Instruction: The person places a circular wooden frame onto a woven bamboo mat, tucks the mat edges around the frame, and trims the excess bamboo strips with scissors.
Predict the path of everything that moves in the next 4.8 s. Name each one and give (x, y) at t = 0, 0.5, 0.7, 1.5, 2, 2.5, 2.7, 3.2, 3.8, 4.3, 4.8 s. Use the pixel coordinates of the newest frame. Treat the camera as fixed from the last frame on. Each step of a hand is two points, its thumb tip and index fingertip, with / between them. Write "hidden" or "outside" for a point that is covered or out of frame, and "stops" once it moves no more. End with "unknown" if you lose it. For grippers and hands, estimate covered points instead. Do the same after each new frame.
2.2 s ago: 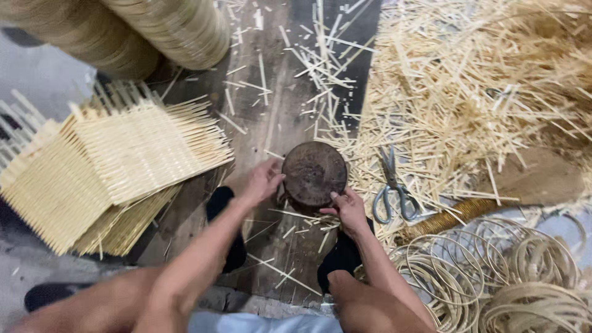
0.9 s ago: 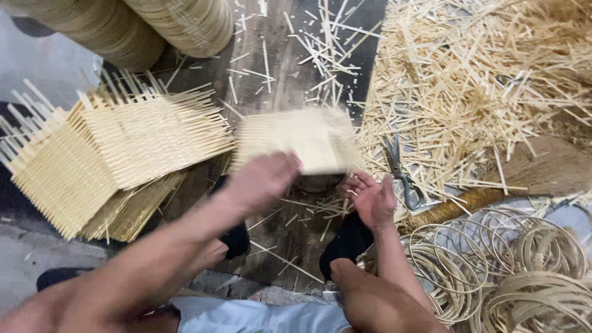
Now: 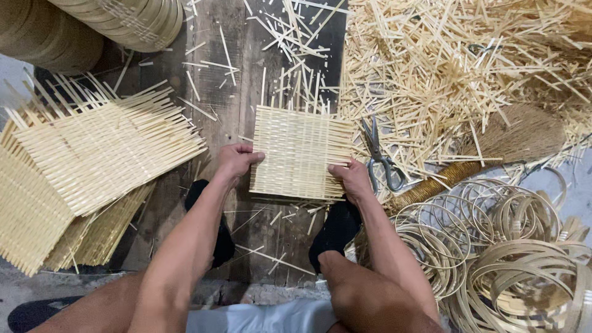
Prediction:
thin bamboo ring: hidden hidden hidden (427, 244) (375, 194) (328, 236) (326, 229) (327, 169) (322, 181) (303, 153) (298, 150)
left hand: (263, 156)/(258, 153) (287, 177)/(300, 147) (287, 183)/(308, 160) (291, 189)/(308, 160) (348, 153)/(354, 158) (326, 141)/(334, 177) (315, 134)/(309, 178) (275, 118)/(286, 133) (283, 125)/(281, 143) (267, 138)/(264, 135) (266, 145)/(262, 140)
right hand: (330, 169)/(330, 161) (331, 166)/(331, 158) (333, 166)/(334, 157) (413, 222)/(422, 223) (354, 226)/(365, 221) (324, 190)/(324, 178) (318, 184)/(317, 170) (397, 148)/(380, 153) (383, 134)/(368, 157) (337, 146)/(343, 142) (331, 149)/(336, 145)

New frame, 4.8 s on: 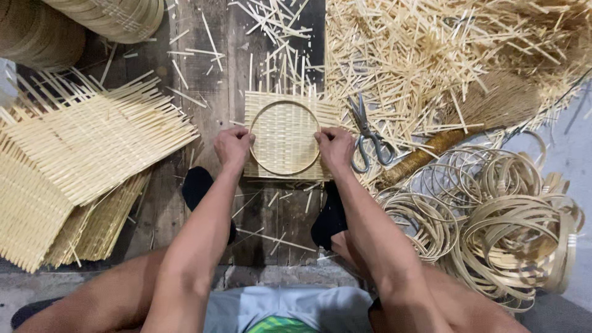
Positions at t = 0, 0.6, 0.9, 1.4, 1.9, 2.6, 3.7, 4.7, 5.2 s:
woven bamboo mat: (288, 136) (288, 136) (288, 136) (288, 136) (293, 143) (288, 148) (300, 126) (281, 116) (289, 119)
thin bamboo ring: (285, 138) (288, 145) (291, 149) (287, 150) (291, 144) (288, 149) hidden hidden hidden
gray-handled scissors: (367, 134) (367, 134) (367, 134) (367, 134) (367, 134) (367, 134) (361, 141) (326, 153) (326, 150)
left hand: (252, 136)/(247, 131) (254, 145)/(248, 140) (258, 145)/(252, 141) (254, 142)/(249, 139) (288, 114)/(287, 108) (283, 112)/(283, 112) (288, 186)/(294, 174) (305, 160)/(277, 123) (311, 165)/(284, 129)
right hand: (318, 134)/(322, 130) (320, 141)/(324, 137) (322, 146)/(327, 143) (319, 145)/(325, 140) (266, 180)/(273, 149) (297, 112)/(296, 113) (364, 165)/(378, 152) (329, 166)/(345, 155) (329, 164)/(350, 152)

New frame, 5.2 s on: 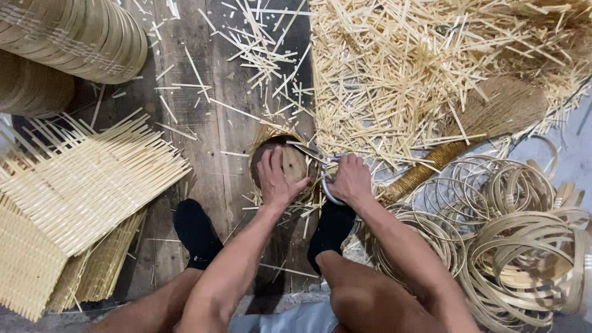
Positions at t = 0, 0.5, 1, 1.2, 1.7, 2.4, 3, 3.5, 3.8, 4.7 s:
round dark wooden mold: (283, 165) (282, 165) (286, 169) (280, 162) (282, 169) (286, 173) (283, 174) stops
thin bamboo ring: hidden hidden hidden (280, 160) (282, 167) (287, 172) (283, 174) stops
gray-handled scissors: (325, 162) (323, 159) (324, 153) (334, 157) (331, 155) (325, 154) (335, 153) (328, 157) (324, 155) (324, 154)
left hand: (307, 180)/(277, 147) (302, 186)/(281, 146) (296, 195)/(293, 150) (302, 187)/(289, 146) (295, 194)/(296, 157) (298, 204)/(302, 163) (288, 209)/(304, 169) (294, 205)/(300, 160) (297, 189)/(283, 151) (302, 196)/(285, 151)
right hand: (327, 177)/(348, 163) (326, 171)/(347, 157) (335, 165)/(350, 154) (344, 163)/(355, 157) (340, 166)/(356, 157) (346, 158)/(348, 151) (340, 163)/(352, 160) (337, 168)/(351, 160) (331, 167)/(351, 153) (335, 168)/(350, 150)

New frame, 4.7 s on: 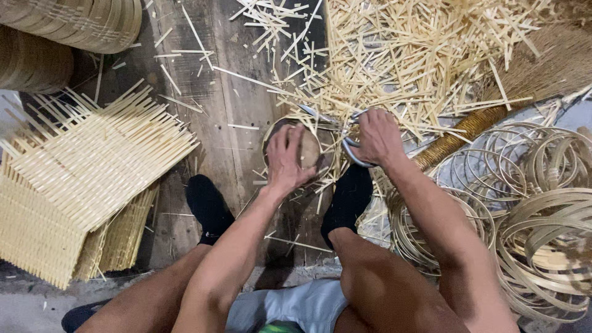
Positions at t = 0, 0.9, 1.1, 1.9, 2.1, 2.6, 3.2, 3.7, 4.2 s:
thin bamboo ring: (293, 151) (297, 152) (299, 155) (304, 154) (305, 156) (303, 154) (300, 154) (297, 152) (285, 148)
gray-handled scissors: (339, 124) (344, 129) (340, 133) (401, 106) stops
left hand: (315, 170)/(296, 123) (299, 184)/(321, 144) (290, 186)/(324, 152) (296, 116)/(292, 117) (300, 118)/(295, 116) (274, 123)/(272, 122) (267, 152)/(266, 151) (282, 173)/(286, 170) (259, 158)/(265, 163)
right hand: (351, 140)/(368, 119) (352, 145)/(371, 131) (359, 137)/(367, 129) (335, 144)/(339, 139) (333, 142)/(335, 144) (328, 155)/(336, 151) (328, 169)/(332, 164) (327, 164)/(326, 166) (322, 176)/(326, 180)

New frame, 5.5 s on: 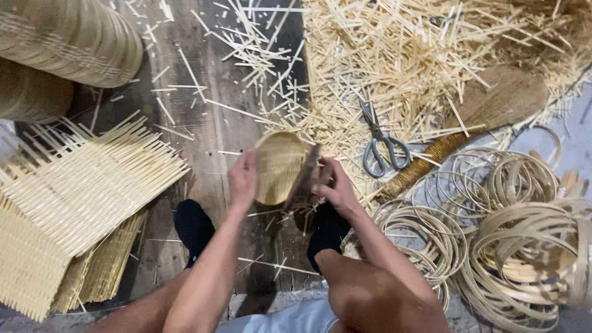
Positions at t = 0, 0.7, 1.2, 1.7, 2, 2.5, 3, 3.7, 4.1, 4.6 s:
round dark wooden mold: (305, 179) (304, 173) (264, 169) (255, 169) (261, 167) (261, 167) hidden hidden hidden hidden
woven bamboo mat: (92, 185) (92, 185) (92, 185) (70, 188) (78, 180) (114, 156) (267, 167) (272, 164) stops
left hand: (257, 159)/(256, 153) (259, 150)/(265, 156) (201, 181)/(193, 161) (117, 211)/(104, 185) (118, 209)/(102, 187) (136, 163)/(139, 156) (263, 206)/(271, 193) (235, 174)/(230, 173) (243, 182)/(243, 154) (263, 200)/(276, 170)
right hand: (313, 191)/(324, 161) (329, 183)/(317, 163) (289, 178)/(286, 176) (285, 182)/(283, 192) (290, 183)/(287, 195) (316, 170)/(307, 170) (298, 176)/(300, 170) (302, 172)/(303, 160) stops

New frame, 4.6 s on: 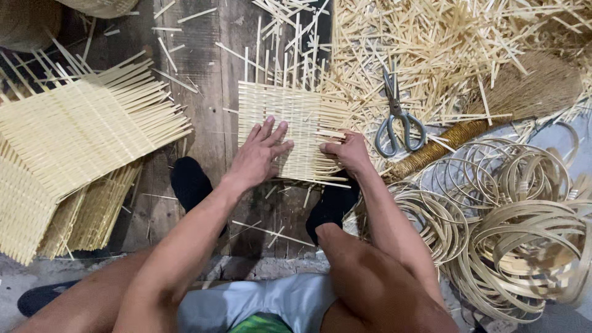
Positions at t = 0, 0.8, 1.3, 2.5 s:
woven bamboo mat: (289, 132) (295, 128) (301, 141) (301, 141)
thin bamboo ring: hidden (424, 218) (428, 217) (321, 158)
left hand: (275, 173)/(293, 143) (281, 173)/(296, 142) (326, 147)/(320, 124) (278, 99)/(280, 117)
right hand: (322, 146)/(323, 135) (425, 183)/(433, 180) (434, 178)/(435, 173) (379, 110)/(359, 121)

